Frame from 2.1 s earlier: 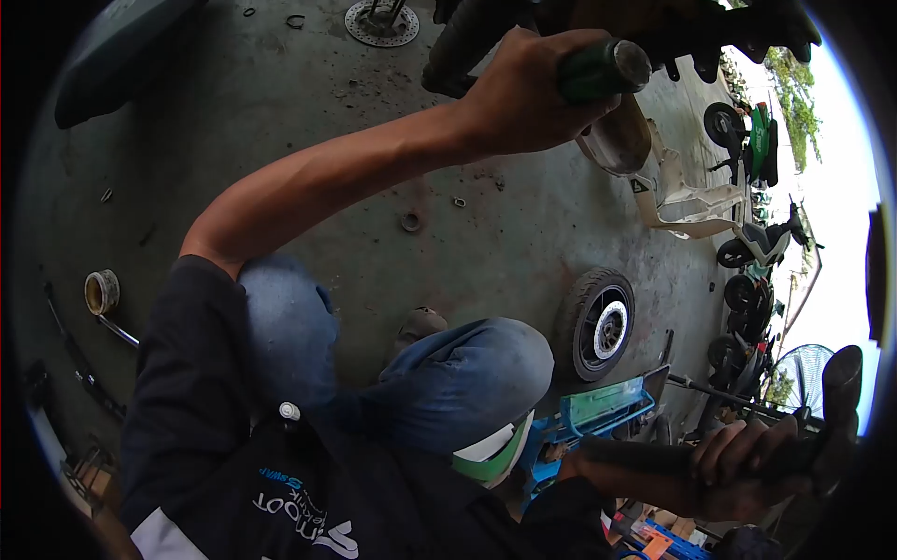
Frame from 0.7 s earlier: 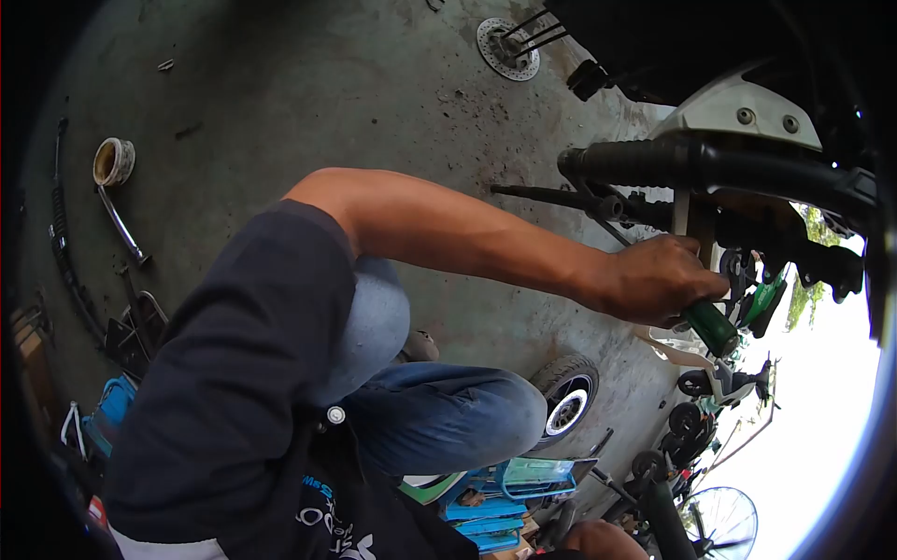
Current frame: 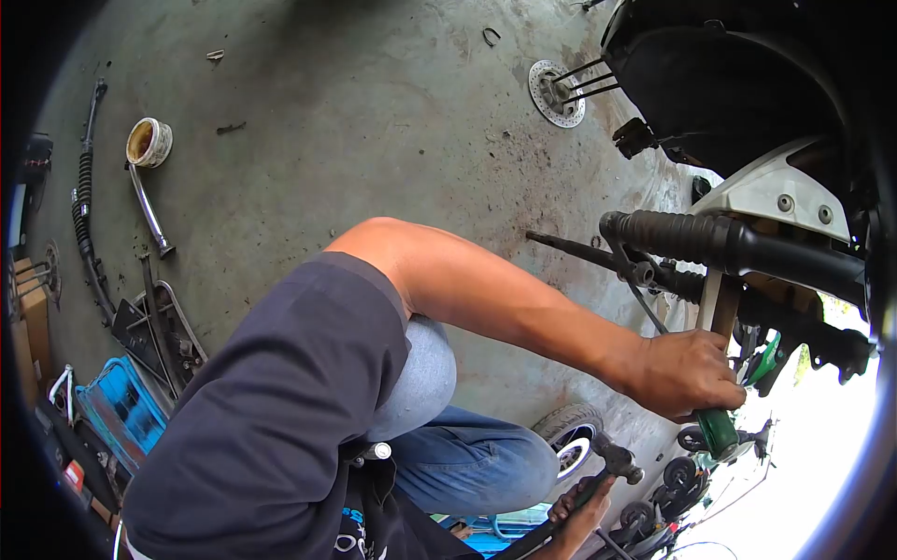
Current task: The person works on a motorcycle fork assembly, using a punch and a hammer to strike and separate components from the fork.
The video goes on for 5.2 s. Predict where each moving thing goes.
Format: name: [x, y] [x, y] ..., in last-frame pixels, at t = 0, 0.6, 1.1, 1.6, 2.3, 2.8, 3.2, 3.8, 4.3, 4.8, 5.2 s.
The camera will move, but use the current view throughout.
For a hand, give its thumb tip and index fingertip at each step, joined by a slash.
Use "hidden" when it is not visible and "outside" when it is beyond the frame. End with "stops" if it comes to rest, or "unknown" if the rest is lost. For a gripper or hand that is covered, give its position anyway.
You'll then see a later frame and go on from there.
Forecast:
green-handled screwdriver: [687, 367] [693, 362] [692, 362] [692, 363] [686, 370] [679, 369] [673, 368] [676, 411] [596, 306] [674, 300] [733, 292]
ball-peen hammer: [583, 498] [586, 494] [587, 491] [590, 491] [685, 537] outside outside [785, 457] [787, 449] [819, 470] [839, 402]
black motorcycle fork assembly with white fender: [715, 273] [715, 273] [715, 273] [715, 273] [715, 273] [715, 273] [715, 273] [699, 269] [694, 263] [709, 271] [680, 222]
left hand: [703, 413]/[711, 404] [712, 395]/[722, 387] [712, 400]/[723, 385] [707, 394]/[725, 384] [691, 395]/[708, 388] unknown
right hand: [621, 479]/[584, 492] [623, 477]/[585, 491] [625, 474]/[586, 488] [627, 475]/[588, 487] outside/[678, 532] unknown

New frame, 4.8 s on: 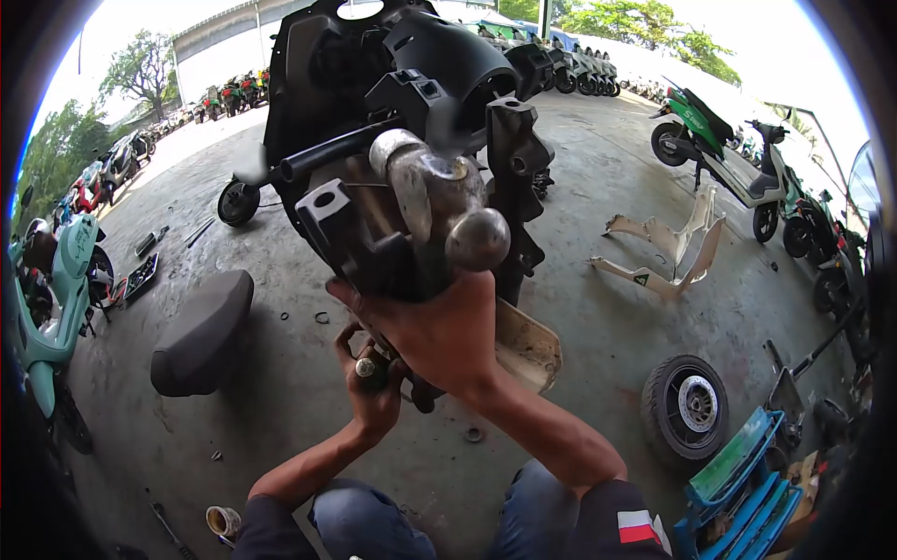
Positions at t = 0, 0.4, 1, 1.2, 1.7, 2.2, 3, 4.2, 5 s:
green-handled screwdriver: [369, 368] [372, 331] [377, 338] [378, 358] [398, 376] [398, 372] [561, 335] [566, 295] [545, 264]
ball-peen hammer: [435, 273] [434, 226] [613, 362] [566, 431] [555, 447] [555, 447] [555, 447] [555, 447] [542, 452]
black motorcycle fork assembly with white fender: [462, 280] [448, 280] [420, 303] [408, 295] [402, 290] [423, 297] [421, 293] [441, 289] [443, 290]
left hand: [402, 363]/[397, 347] [405, 320]/[397, 323] [378, 306]/[369, 328] [374, 324]/[364, 339] [398, 336]/[388, 335] [399, 334]/[389, 334] [595, 321]/[576, 315] [578, 294]/[566, 278] [561, 282]/[555, 284]
right hand: [345, 299]/[371, 266] [381, 200]/[389, 193] [601, 342]/[601, 349] [560, 430]/[564, 436] [508, 411]/[525, 392] [469, 378]/[484, 366] [469, 387]/[473, 371] [472, 387]/[474, 370] [533, 462]/[550, 453]

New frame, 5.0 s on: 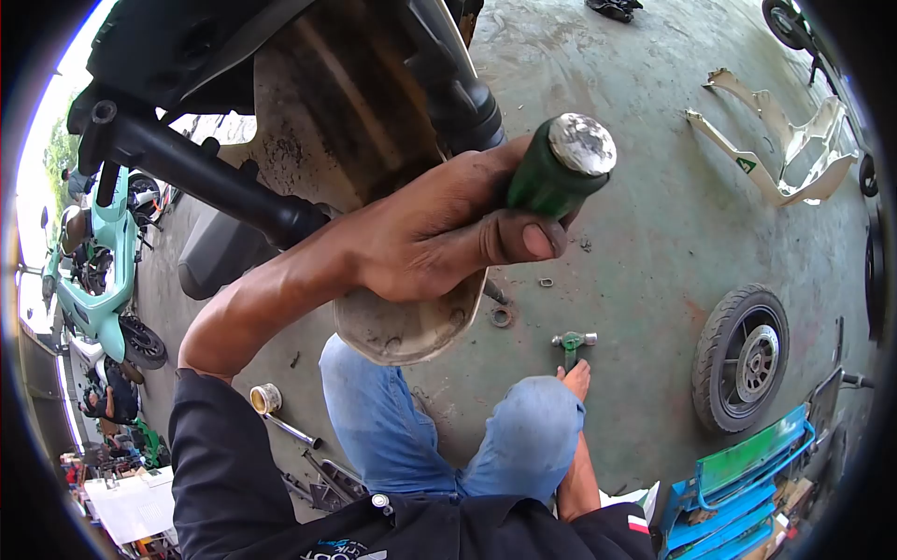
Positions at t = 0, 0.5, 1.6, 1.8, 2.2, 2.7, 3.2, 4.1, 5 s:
green-handled screwdriver: [547, 182] [518, 122] [548, 244] [542, 285] [527, 242] [519, 216] [489, 150] [602, 228] [528, 212]
ball-peen hammer: [570, 364] [673, 333] [673, 366] [703, 370] hidden hidden hidden [756, 455] hidden
left hand: [564, 275]/[575, 229] [542, 147]/[547, 162] [552, 296]/[577, 241] [518, 309]/[576, 273] [543, 292]/[564, 211] [534, 258]/[546, 178] [531, 191]/[557, 146] [622, 281]/[610, 253] [556, 242]/[553, 172]
right hand: [559, 369]/[582, 363] [664, 321]/[668, 327] [662, 345]/[661, 350] [693, 348]/[676, 368] unknown

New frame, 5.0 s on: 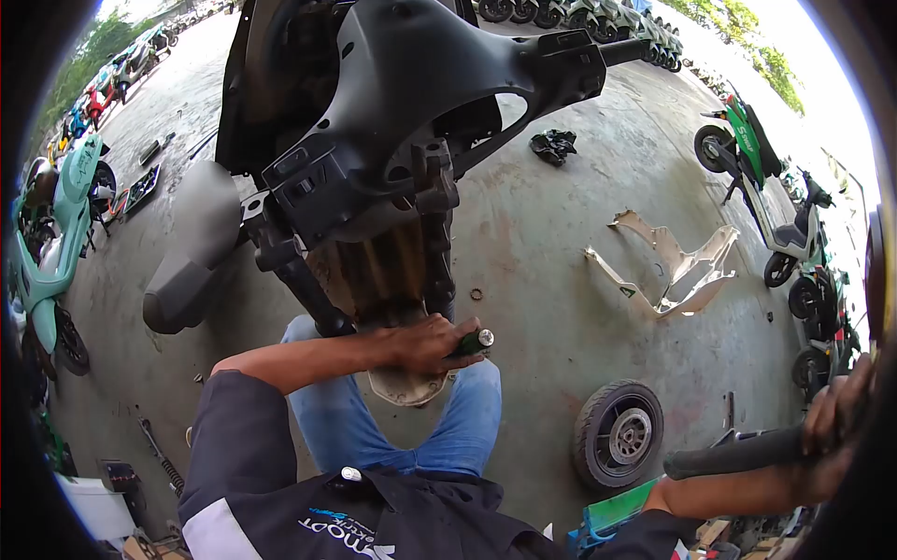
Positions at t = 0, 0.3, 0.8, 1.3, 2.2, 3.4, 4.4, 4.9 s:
green-handled screwdriver: [462, 344] [462, 315] [484, 343] [487, 358] [470, 366] [467, 359] [487, 340] [473, 342]
ball-peen hammer: [799, 445] [697, 458] [628, 445] [626, 448] [758, 479] [696, 476] [567, 465] [564, 450]
left hand: [473, 358]/[476, 328] [472, 339]/[475, 317] [470, 355]/[509, 316] [471, 373]/[519, 335] [473, 384]/[479, 360] [468, 375]/[477, 350] [489, 358]/[491, 343] [465, 359]/[486, 352]

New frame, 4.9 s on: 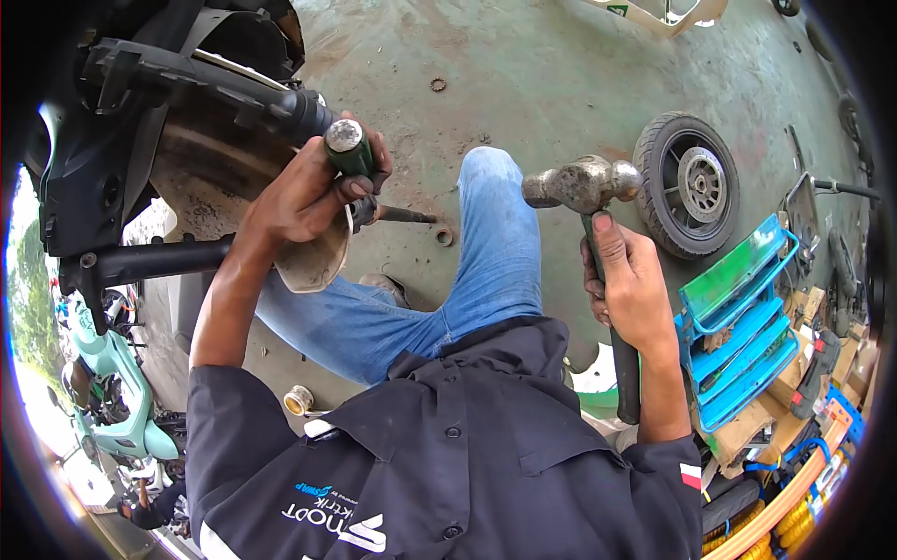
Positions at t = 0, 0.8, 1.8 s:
green-handled screwdriver: [352, 158] [335, 175] [309, 158]
ball-peen hammer: [605, 263] hidden [591, 306]
left hand: [361, 187]/[381, 157] [358, 199]/[344, 158] [311, 184]/[327, 151]

